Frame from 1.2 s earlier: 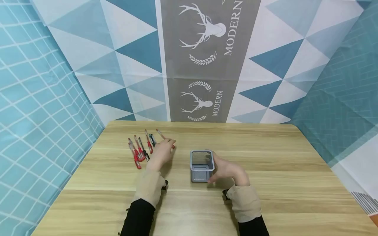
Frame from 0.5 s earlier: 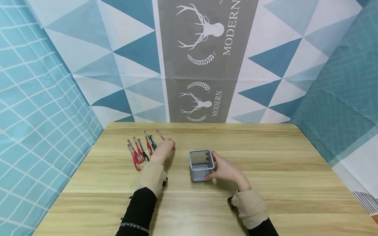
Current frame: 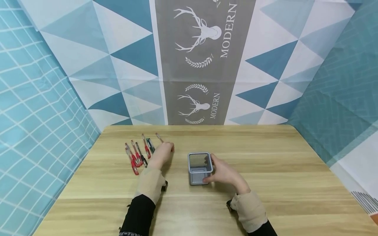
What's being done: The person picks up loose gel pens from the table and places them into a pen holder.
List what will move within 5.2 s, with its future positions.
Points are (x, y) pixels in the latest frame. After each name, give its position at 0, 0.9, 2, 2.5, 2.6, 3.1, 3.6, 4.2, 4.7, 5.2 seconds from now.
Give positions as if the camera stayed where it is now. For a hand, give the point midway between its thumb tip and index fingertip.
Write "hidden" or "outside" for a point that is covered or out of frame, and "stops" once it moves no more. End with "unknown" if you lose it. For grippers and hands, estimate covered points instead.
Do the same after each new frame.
red gel pen: (161, 140) (165, 139) (168, 137) (174, 137) (175, 138) (189, 148) (190, 153) (192, 160) stops
left hand: (168, 152) (168, 145) (161, 131) (163, 129) (163, 129) (182, 135) (187, 140) (188, 145) stops

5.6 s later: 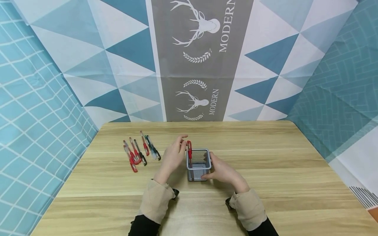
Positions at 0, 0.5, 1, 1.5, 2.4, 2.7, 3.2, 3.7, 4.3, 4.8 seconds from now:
black gel pen: (154, 147) (154, 147) (154, 147) (154, 147) (153, 143) (154, 144) (156, 144) (157, 141) (157, 138) (157, 137)
left hand: (184, 139) (170, 142) (162, 148) (161, 152) (159, 158) (159, 159) (162, 156) (163, 149) (162, 142) (160, 138)

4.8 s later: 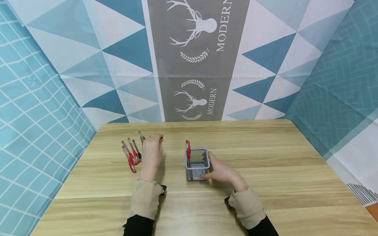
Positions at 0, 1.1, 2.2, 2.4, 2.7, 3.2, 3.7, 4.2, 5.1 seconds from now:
black gel pen: (154, 138) (157, 136) (166, 146) (168, 145) (171, 143) (182, 147) (186, 150) (190, 152) (193, 157)
left hand: (158, 138) (156, 134) (155, 128) (156, 127) (159, 127) (171, 130) (181, 135) (183, 137) (188, 141)

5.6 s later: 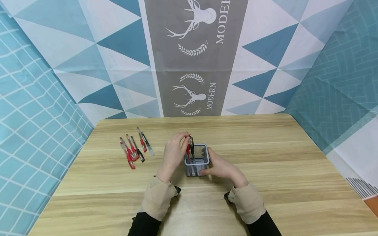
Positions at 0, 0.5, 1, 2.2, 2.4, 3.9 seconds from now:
left hand: (186, 136) (167, 136) (158, 148) (151, 155) (151, 155) (146, 129)

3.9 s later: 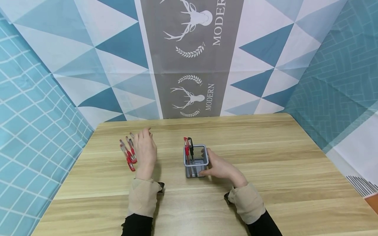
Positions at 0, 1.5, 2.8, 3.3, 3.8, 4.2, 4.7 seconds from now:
dark green pen with translucent cap: hidden (165, 139) (192, 149) (195, 153) stops
left hand: (145, 131) (161, 128) (187, 134) (193, 139) (194, 141) stops

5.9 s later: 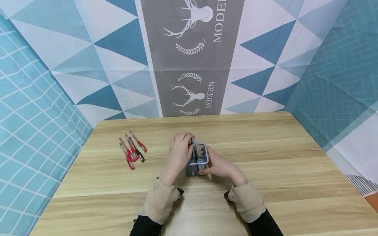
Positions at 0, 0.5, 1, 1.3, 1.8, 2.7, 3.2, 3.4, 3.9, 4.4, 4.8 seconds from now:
left hand: (191, 141) (182, 134) (163, 130) (158, 134) (154, 146) (150, 151) stops

